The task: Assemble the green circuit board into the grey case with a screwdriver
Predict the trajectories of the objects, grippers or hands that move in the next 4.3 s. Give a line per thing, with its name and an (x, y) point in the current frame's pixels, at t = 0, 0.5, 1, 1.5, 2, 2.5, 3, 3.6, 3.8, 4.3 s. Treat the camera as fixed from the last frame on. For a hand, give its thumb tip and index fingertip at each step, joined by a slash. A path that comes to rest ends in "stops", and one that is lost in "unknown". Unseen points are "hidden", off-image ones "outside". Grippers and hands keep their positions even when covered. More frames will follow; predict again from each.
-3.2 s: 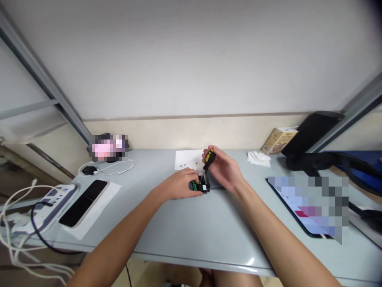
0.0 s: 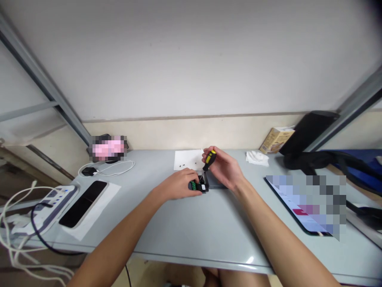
left hand: (200, 194)/(198, 188) (200, 194)/(199, 182) (200, 194)/(198, 185) (201, 194)/(199, 182) (202, 193)/(199, 183) (201, 193)/(200, 183) (204, 195)/(201, 182) (204, 194)/(202, 181) (205, 194)/(205, 180) (205, 194)/(205, 178)

